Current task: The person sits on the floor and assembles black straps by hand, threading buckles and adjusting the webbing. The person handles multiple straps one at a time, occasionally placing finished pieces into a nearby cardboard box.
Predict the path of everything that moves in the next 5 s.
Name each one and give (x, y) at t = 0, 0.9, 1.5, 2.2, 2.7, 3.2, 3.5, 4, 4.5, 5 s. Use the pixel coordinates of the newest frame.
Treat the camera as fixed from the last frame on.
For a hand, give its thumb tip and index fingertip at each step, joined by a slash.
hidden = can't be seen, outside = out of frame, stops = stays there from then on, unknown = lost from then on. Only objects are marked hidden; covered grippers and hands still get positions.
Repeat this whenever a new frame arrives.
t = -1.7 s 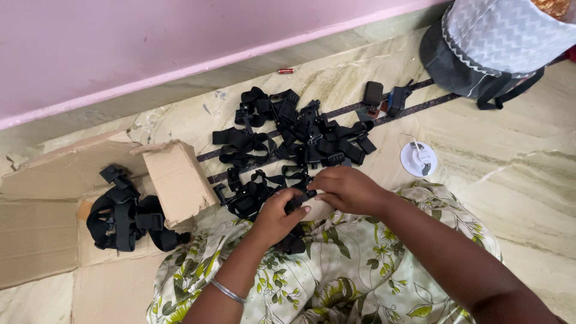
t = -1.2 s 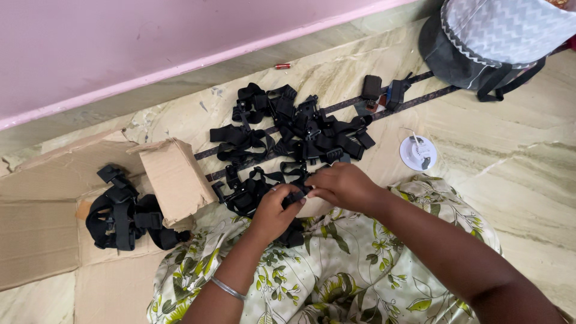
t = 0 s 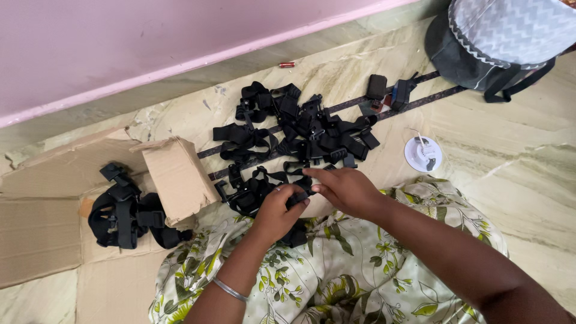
left hand: (307, 202)/(302, 195) (306, 199)/(301, 192) (307, 199)/(302, 192) (308, 201)/(304, 195) (309, 200)/(306, 187) (309, 200)/(306, 188) (308, 200)/(305, 189) (307, 200)/(305, 188) (303, 198)/(302, 189) (294, 208)/(303, 182)
right hand: (315, 192)/(306, 174) (313, 187)/(315, 178) (314, 196)/(312, 180) (315, 195)/(319, 188) (315, 195)/(319, 187) (314, 193)/(312, 182) (315, 194)/(314, 185) (315, 199)/(310, 180) (315, 194)/(304, 174) (313, 193)/(310, 177)

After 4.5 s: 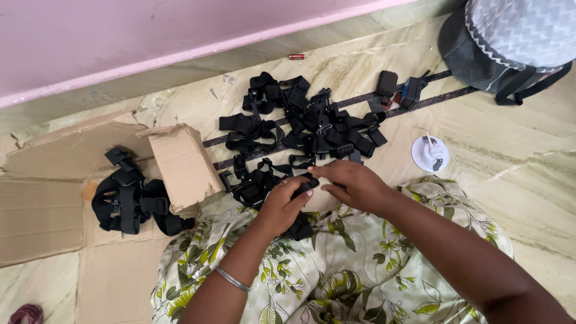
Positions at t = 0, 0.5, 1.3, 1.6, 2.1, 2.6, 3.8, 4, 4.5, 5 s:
black head strap with plastic mount: (304, 189) (304, 190) (299, 236) (302, 228) (307, 219) (307, 227) (293, 228) (293, 231) (298, 224) (299, 219)
left hand: (310, 192)/(309, 184) (300, 202)/(310, 176) (314, 231)/(313, 227) (318, 221)/(310, 213) (318, 216)/(310, 205) (322, 225)/(319, 224) (317, 226)/(312, 224) (316, 231)/(311, 229) (314, 217)/(308, 212) (309, 209)/(300, 202)
right hand: (323, 189)/(313, 169) (320, 188)/(318, 172) (310, 206)/(323, 199) (318, 216)/(317, 199) (315, 191)/(320, 196) (317, 197)/(327, 196) (308, 204)/(319, 200) (304, 202)/(315, 202) (303, 192)/(312, 198) (303, 187)/(315, 194)

